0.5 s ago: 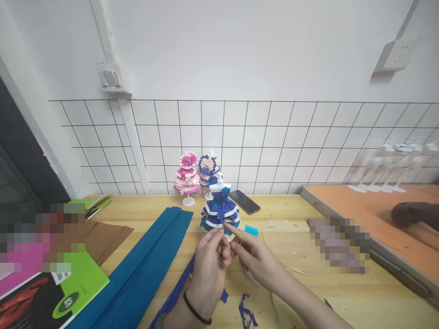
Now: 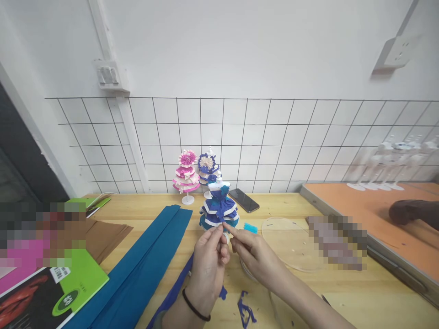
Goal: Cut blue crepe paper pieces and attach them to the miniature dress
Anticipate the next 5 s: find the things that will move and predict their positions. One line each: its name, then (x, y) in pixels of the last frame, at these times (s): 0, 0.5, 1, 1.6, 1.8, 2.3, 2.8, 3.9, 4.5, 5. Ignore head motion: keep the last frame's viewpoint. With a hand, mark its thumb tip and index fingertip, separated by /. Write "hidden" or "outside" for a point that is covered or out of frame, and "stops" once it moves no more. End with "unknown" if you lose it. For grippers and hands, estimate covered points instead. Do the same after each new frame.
right hand: (235, 243)/(223, 224) (233, 238)/(225, 222) (231, 241)/(224, 223) (234, 238)/(225, 221) (231, 242)/(222, 225) (230, 243)/(222, 224) (234, 238)/(225, 223) (230, 287)/(224, 295) (235, 287)/(235, 301) (238, 287)/(235, 301)

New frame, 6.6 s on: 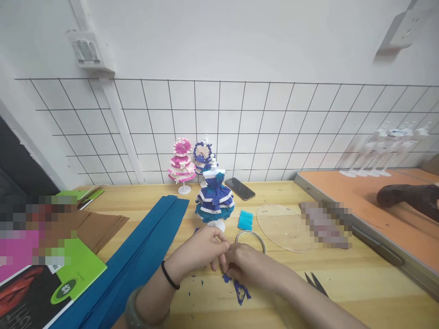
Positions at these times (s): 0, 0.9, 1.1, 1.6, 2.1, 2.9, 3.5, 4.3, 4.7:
small blue crepe paper flower: (226, 277) (238, 248) (240, 251) (238, 247) (238, 245) (236, 242) (237, 242) (240, 239) (239, 239)
small blue crepe paper flower: hidden hidden (238, 254) (237, 249) (237, 245) (234, 243) (235, 243) (233, 257) (221, 265)
left hand: (228, 248)/(232, 250) (241, 248)/(240, 265) (242, 251)/(242, 265) (240, 249)/(241, 260) (239, 248)/(237, 254) (234, 240)/(232, 252) (236, 239)/(234, 254) (234, 255)/(228, 269) (216, 271)/(219, 271)
right hand: (237, 271)/(225, 280) (239, 247)/(237, 249) (240, 243)/(239, 249) (239, 246)/(238, 248) (240, 240)/(241, 247) (247, 243)/(243, 249) (243, 241)/(242, 249) (243, 239)/(243, 242) (243, 239)/(243, 242)

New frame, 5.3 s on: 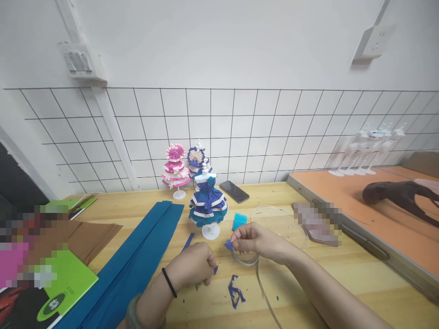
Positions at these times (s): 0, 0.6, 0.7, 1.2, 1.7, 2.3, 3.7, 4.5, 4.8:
small blue crepe paper flower: (229, 246) (228, 248) (229, 247) (230, 246) (229, 244) (228, 238) (225, 232) (208, 214) (208, 214)
small blue crepe paper flower: (215, 270) (219, 289) stops
left hand: (207, 273)/(214, 281) (219, 269)/(221, 263) (226, 270)/(227, 253) (230, 251)/(230, 252) (229, 248)/(229, 249) (228, 236)/(227, 244) (207, 216)/(211, 218) (207, 217)/(206, 224) (207, 217)/(206, 223)
right hand: (233, 246)/(233, 249) (233, 249)/(233, 252) (233, 248)/(233, 251) (234, 242)/(233, 245) (230, 243)/(233, 247) (235, 241)/(231, 247) (228, 230)/(230, 224) (211, 215)/(214, 208) (210, 215)/(215, 207)

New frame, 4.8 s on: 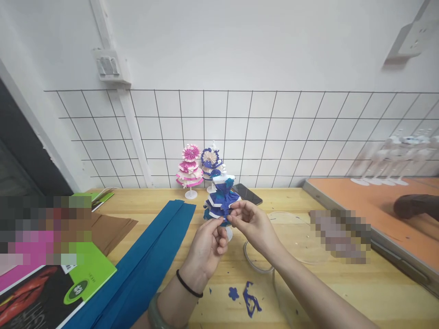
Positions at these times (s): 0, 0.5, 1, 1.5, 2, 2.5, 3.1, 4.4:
right hand: (229, 216)/(233, 209) (227, 216)/(237, 211) (238, 217)/(237, 216) (237, 230)/(225, 217) (237, 222)/(232, 217) (238, 223)/(237, 223) (230, 215)/(227, 219) (227, 216)/(227, 223)

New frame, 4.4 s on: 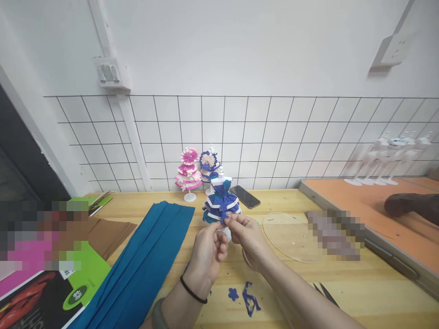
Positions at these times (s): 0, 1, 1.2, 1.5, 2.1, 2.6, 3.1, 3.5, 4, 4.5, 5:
blue miniature dress on white stand: (222, 202) (222, 202) (222, 202) (222, 202) (225, 209) (228, 208) (230, 206) (228, 209) (228, 209) (228, 208) (229, 204)
left hand: (222, 223)/(225, 228) (227, 232)/(226, 238) (228, 233)/(226, 236) (228, 233)/(226, 237) (230, 241)/(225, 244) (235, 242)/(230, 235) (223, 225)/(219, 223) (228, 229)/(222, 222) (226, 225)/(221, 215) (226, 226)/(222, 218) (199, 218)/(199, 219)
right hand: (226, 217)/(226, 224) (256, 222)/(259, 231) (258, 199)/(255, 198) (227, 167)/(221, 166) (219, 170)/(218, 176) (229, 168)/(227, 172) (234, 163)/(231, 167) (233, 167)/(229, 170) (236, 166)/(232, 170) (232, 168)/(228, 171) (233, 167)/(228, 170)

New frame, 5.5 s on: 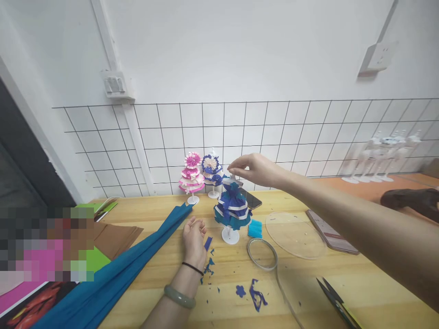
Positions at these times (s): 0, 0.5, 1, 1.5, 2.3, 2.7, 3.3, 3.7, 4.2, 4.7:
blue miniature dress on white stand: (233, 205) (232, 206) (233, 206) (233, 207) (242, 203) (242, 205) (234, 201) stops
left hand: (203, 221)/(195, 219) (214, 220)/(216, 222) (228, 226)/(223, 221) (234, 229)/(227, 222) (223, 239)/(216, 224) (222, 235)/(217, 225) (218, 229)/(213, 223) (224, 222)/(222, 221) (220, 218)/(223, 222) (229, 226)/(234, 235)
right hand: (233, 171)/(229, 173) (234, 169)/(228, 172) (235, 169)/(229, 172) (236, 170)/(229, 173) (246, 164)/(238, 164) (247, 165)/(240, 166) (241, 168)/(232, 170) (239, 168)/(230, 171) (237, 170)/(228, 170) (257, 275)/(257, 282)

